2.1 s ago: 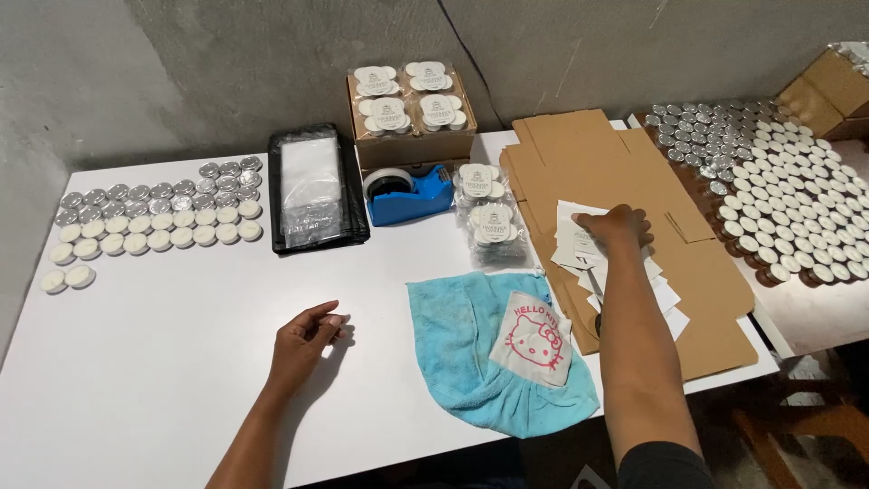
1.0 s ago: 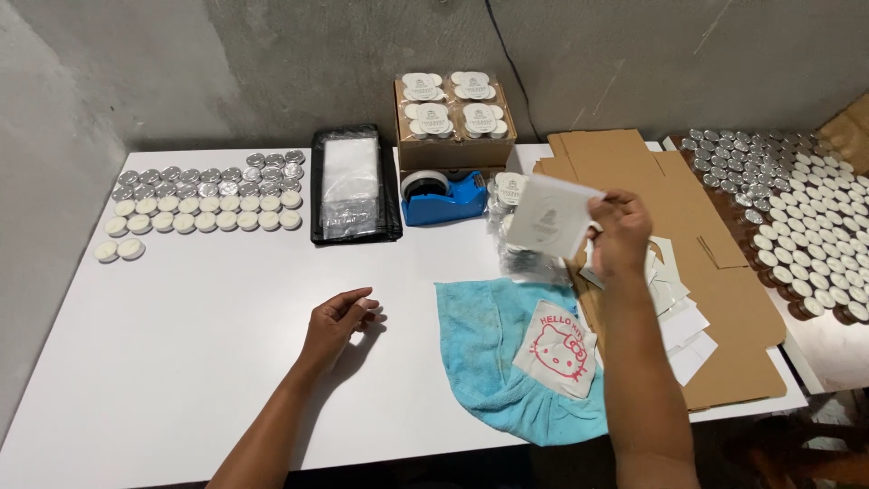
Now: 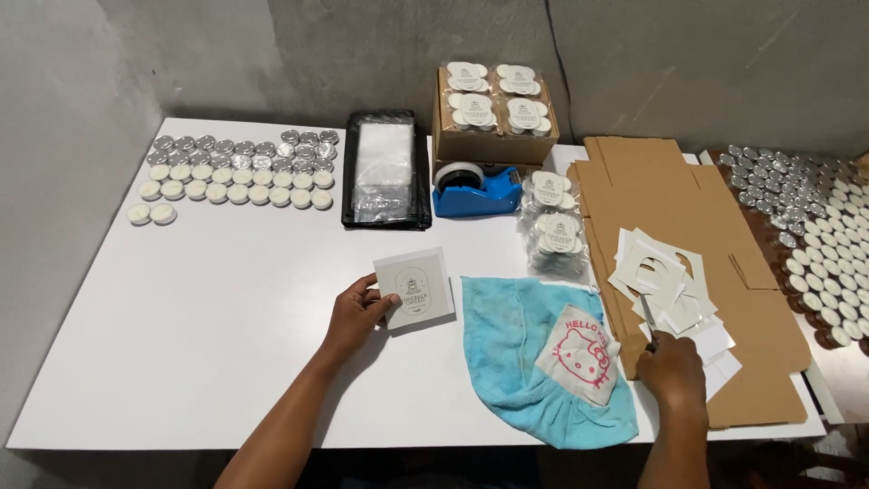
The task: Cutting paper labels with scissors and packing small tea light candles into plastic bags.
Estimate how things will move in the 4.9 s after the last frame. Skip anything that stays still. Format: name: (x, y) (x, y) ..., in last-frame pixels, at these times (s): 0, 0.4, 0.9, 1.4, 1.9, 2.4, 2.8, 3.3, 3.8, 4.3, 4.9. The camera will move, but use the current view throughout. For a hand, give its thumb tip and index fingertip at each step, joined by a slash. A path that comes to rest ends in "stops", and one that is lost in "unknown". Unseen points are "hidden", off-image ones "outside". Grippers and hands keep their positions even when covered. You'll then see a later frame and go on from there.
printed paper label sheet: (414, 288) (398, 280) (395, 277) (393, 268) (374, 263) (387, 269) (388, 268) (397, 271) stops
black-handled scissors: (652, 329) (651, 332) (645, 342) (483, 306) (419, 306) (421, 306) (422, 306) (429, 300) stops
left hand: (397, 298)/(392, 276) (383, 292)/(377, 265) (383, 290)/(381, 270) (387, 296)/(375, 270) (377, 290)/(353, 265) (396, 302)/(367, 271) (400, 307)/(370, 276) (406, 307)/(378, 270) (407, 306)/(378, 269) (407, 310)/(380, 274) (405, 316)/(382, 284)
right hand: (653, 360)/(641, 361) (662, 359)/(663, 343) (649, 372)/(654, 360) (483, 330)/(477, 305) (423, 329)/(420, 315) (420, 331)/(418, 316) (421, 330)/(418, 318) (428, 324)/(425, 313) (425, 326)/(424, 313) (428, 327)/(440, 288) (430, 326)/(436, 286)

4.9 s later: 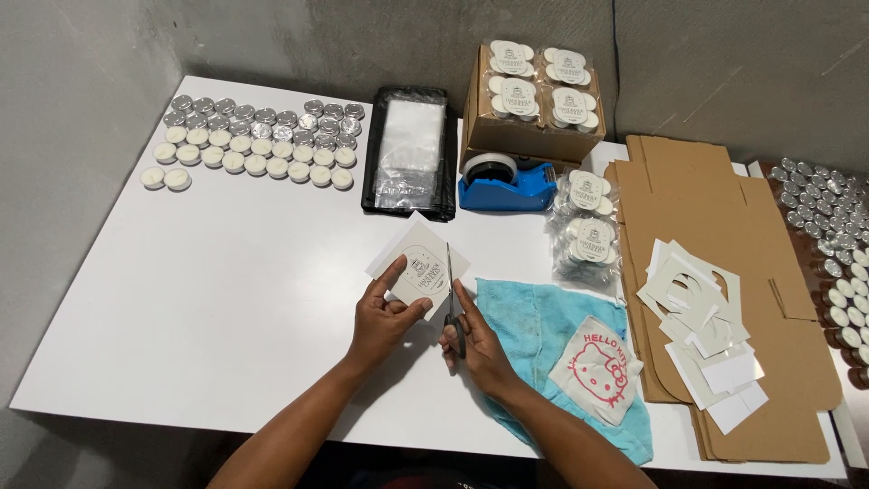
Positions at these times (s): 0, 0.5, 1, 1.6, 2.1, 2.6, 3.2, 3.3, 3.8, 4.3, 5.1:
printed paper label sheet: (420, 265) (422, 266) (427, 269) (424, 268) (422, 266) (424, 273) (423, 272) (422, 272) (431, 281) (432, 281) (432, 289)
left hand: (420, 310)/(399, 273) (418, 314)/(400, 274) (420, 314)/(404, 272) (419, 313)/(408, 263) (416, 312)/(406, 263) (414, 317)/(409, 269) (417, 315)/(413, 265) (415, 315)/(412, 266) (419, 327)/(422, 279) (418, 326)/(422, 278) (420, 334)/(435, 286)
right hand: (448, 327)/(457, 285) (453, 326)/(457, 285) (459, 323)/(460, 284) (465, 326)/(462, 289) (465, 327)/(459, 292) (464, 326)/(458, 290) (461, 329)/(458, 291) (461, 329)/(458, 291) (460, 322)/(456, 282) (461, 325)/(457, 286) (469, 327)/(461, 289)

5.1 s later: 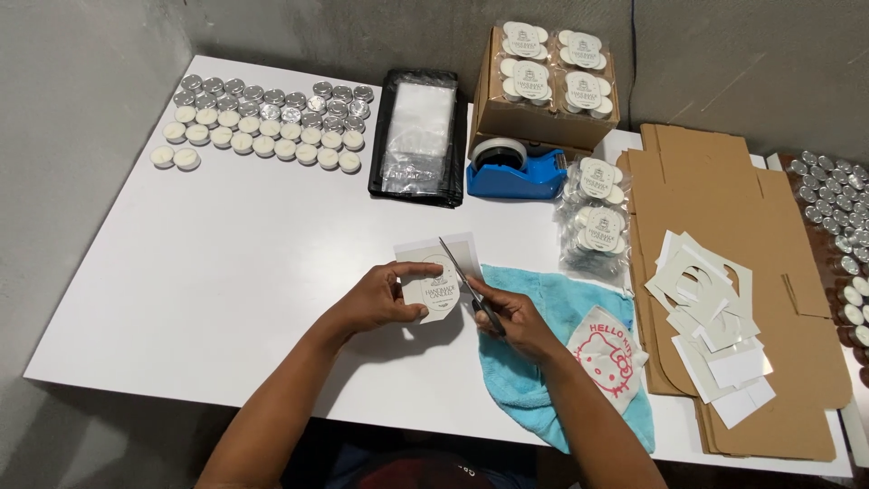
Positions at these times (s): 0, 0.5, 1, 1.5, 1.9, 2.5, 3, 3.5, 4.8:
left hand: (424, 319)/(440, 272) (428, 322)/(448, 276) (428, 323)/(449, 277) (425, 324)/(450, 279) (422, 323)/(449, 281) (441, 289)/(424, 243) (438, 291)/(428, 242) (434, 295)/(430, 245) (427, 302)/(435, 252)

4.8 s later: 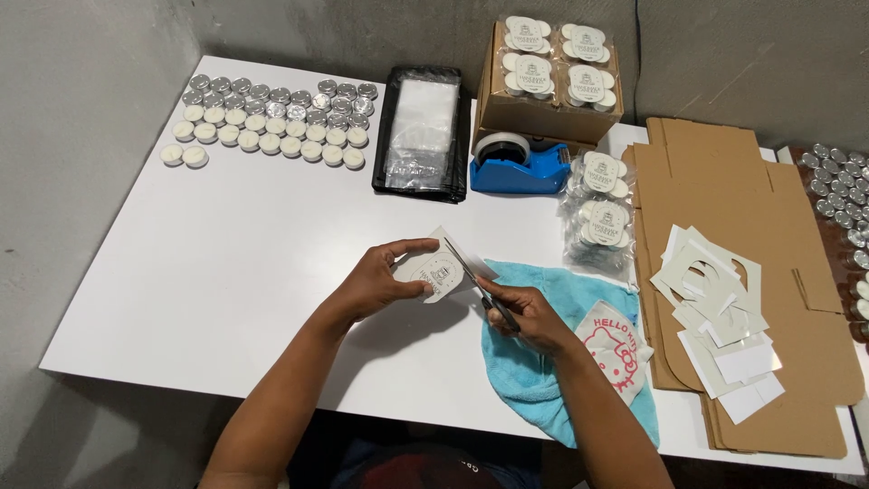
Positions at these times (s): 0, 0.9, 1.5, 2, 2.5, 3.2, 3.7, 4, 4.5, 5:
printed paper label sheet: (439, 266) (443, 246) (438, 246) (440, 248) (441, 253) (445, 258) (445, 259) (450, 245) (455, 235) (455, 236)
left hand: (428, 294)/(435, 245) (446, 266)/(412, 226) (442, 266)/(407, 219) (441, 269)/(408, 219) (436, 275)/(406, 222) (442, 281)/(415, 222) (440, 282)/(416, 220) (441, 264)/(406, 219) (453, 245)/(439, 233) (454, 244)/(434, 229)

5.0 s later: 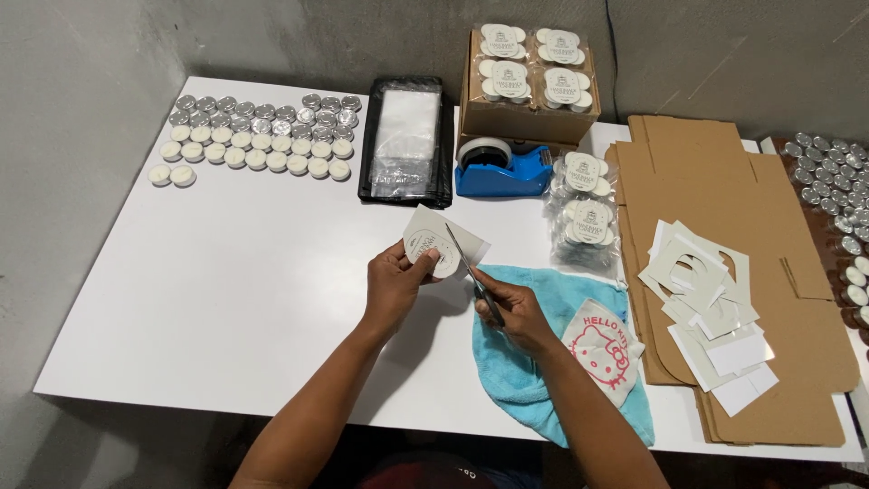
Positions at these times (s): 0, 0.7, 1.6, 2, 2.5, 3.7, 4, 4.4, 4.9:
left hand: (438, 251)/(419, 237) (437, 257)/(413, 226) (439, 258)/(436, 239) (437, 260)/(435, 239) (440, 266)/(439, 245) (444, 272)/(443, 250) (440, 272)/(441, 251) (446, 276)/(448, 253) (447, 277)/(443, 250)

